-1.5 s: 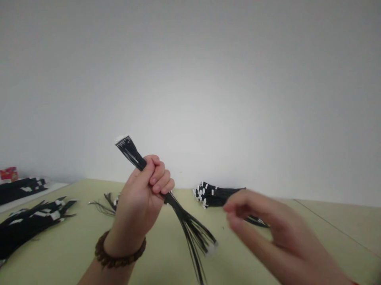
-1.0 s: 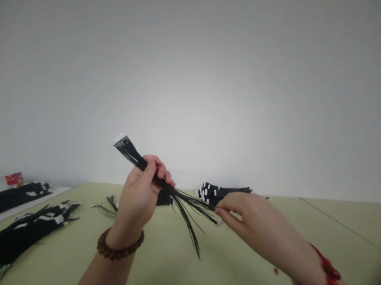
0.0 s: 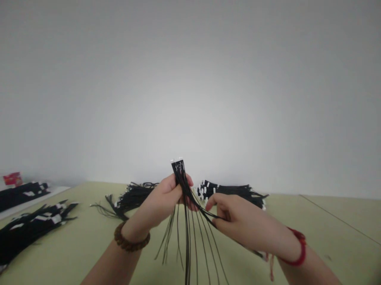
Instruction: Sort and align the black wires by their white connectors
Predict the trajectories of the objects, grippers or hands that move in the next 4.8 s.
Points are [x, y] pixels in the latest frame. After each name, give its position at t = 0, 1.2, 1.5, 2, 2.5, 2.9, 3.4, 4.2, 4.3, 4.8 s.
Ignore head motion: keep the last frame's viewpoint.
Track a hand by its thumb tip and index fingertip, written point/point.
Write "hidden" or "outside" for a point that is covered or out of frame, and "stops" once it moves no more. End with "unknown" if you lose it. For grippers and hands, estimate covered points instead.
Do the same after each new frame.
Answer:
black wire harness with white connectors: [190, 199] [200, 226] [224, 211] [249, 178] [233, 175] [216, 205] [205, 204] [192, 220] [197, 223] [201, 221]
left hand: [190, 181]/[192, 184] [197, 197]/[197, 202] [198, 198]/[199, 188] [197, 203]/[198, 216] [169, 186]/[167, 195] [200, 255]/[201, 211] [191, 185]/[195, 200] [215, 203]/[205, 199] [215, 202]/[203, 201] [209, 196]/[201, 209]
right hand: [219, 220]/[208, 214] [199, 218]/[201, 212] [217, 188]/[222, 186] [261, 162]/[264, 163] [235, 178]/[238, 176] [218, 189]/[220, 190] [209, 193]/[215, 198] [202, 202]/[210, 215] [205, 203]/[214, 214] [206, 198]/[209, 202]

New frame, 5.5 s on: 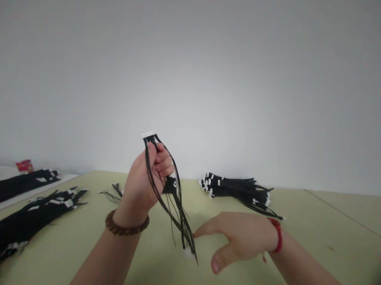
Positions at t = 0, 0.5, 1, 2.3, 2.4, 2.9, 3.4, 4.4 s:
black wire harness with white connectors: [174, 194] [166, 209] [160, 170] [215, 219] [213, 218] [263, 185] [243, 219] hidden
left hand: [154, 141]/[163, 150] [171, 156]/[175, 172] [143, 141]/[144, 154] [227, 195]/[222, 214] [224, 196]/[222, 208] [211, 207]/[207, 214] [241, 201]/[242, 200] [205, 202]/[203, 203]
right hand: [211, 273]/[194, 237] [179, 210]/[178, 232] [231, 180]/[224, 182] [223, 186]/[223, 195] [225, 184]/[229, 194] [296, 161]/[293, 167] [245, 179]/[249, 191] unknown

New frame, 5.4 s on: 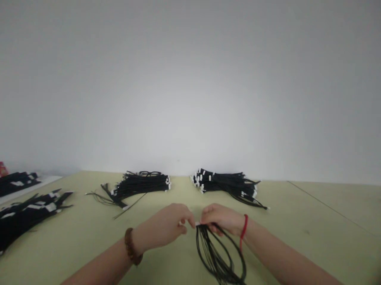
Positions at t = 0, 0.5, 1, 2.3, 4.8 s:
black wire harness with white connectors: [214, 252] [201, 254] [199, 256] [190, 255] [190, 245]
left hand: [190, 227]/[196, 225] [193, 242]/[196, 236] [197, 229]/[191, 243] [194, 231]/[189, 240] [193, 228]/[198, 226]
right hand: [195, 213]/[202, 223] [195, 230]/[200, 237] [191, 240]/[201, 242] [194, 261]/[191, 239] [200, 263]/[193, 272]

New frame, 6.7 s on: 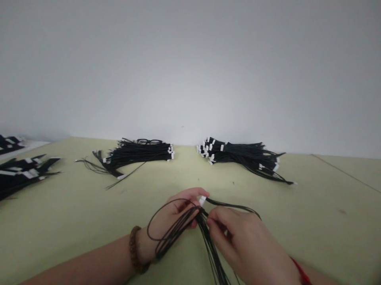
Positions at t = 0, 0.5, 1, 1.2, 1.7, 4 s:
left hand: [205, 208]/[208, 196] [198, 200]/[203, 193] unknown
right hand: [211, 220]/[211, 237] [243, 189]/[237, 192] [233, 217]/[245, 240] [242, 225]/[249, 247] [244, 225]/[250, 249] [223, 219]/[227, 238]

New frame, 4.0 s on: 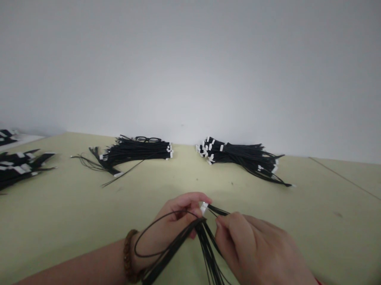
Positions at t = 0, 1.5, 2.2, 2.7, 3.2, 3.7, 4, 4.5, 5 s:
black wire harness with white connectors: [200, 230] [198, 224] [198, 225] [197, 227] [200, 229] [198, 226] [197, 230] [196, 222] [197, 220]
right hand: [223, 223]/[226, 242] [254, 215]/[250, 222] [228, 225]/[237, 246] [228, 227]/[239, 248] [228, 214]/[228, 228] [232, 263]/[220, 276] [213, 238]/[218, 265] [220, 242]/[209, 238] unknown

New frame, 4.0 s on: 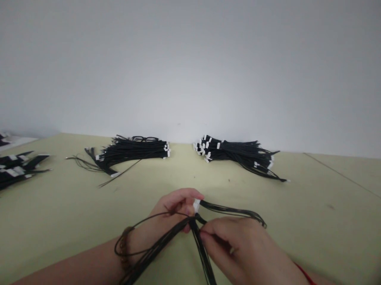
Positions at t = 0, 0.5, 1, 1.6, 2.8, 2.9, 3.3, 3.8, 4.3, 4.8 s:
black wire harness with white connectors: [193, 226] [193, 218] [194, 217] [193, 223] [193, 224] [193, 224] [197, 231] [194, 220] stops
left hand: [197, 209]/[201, 199] [192, 202]/[196, 191] [193, 201]/[196, 190] [194, 209]/[199, 194] [197, 212]/[200, 196] [198, 212]/[201, 196] [201, 211]/[207, 203] [198, 203]/[201, 193] [203, 205]/[202, 195] [195, 202]/[198, 191]
right hand: [209, 234]/[215, 259] [216, 237]/[206, 234] unknown

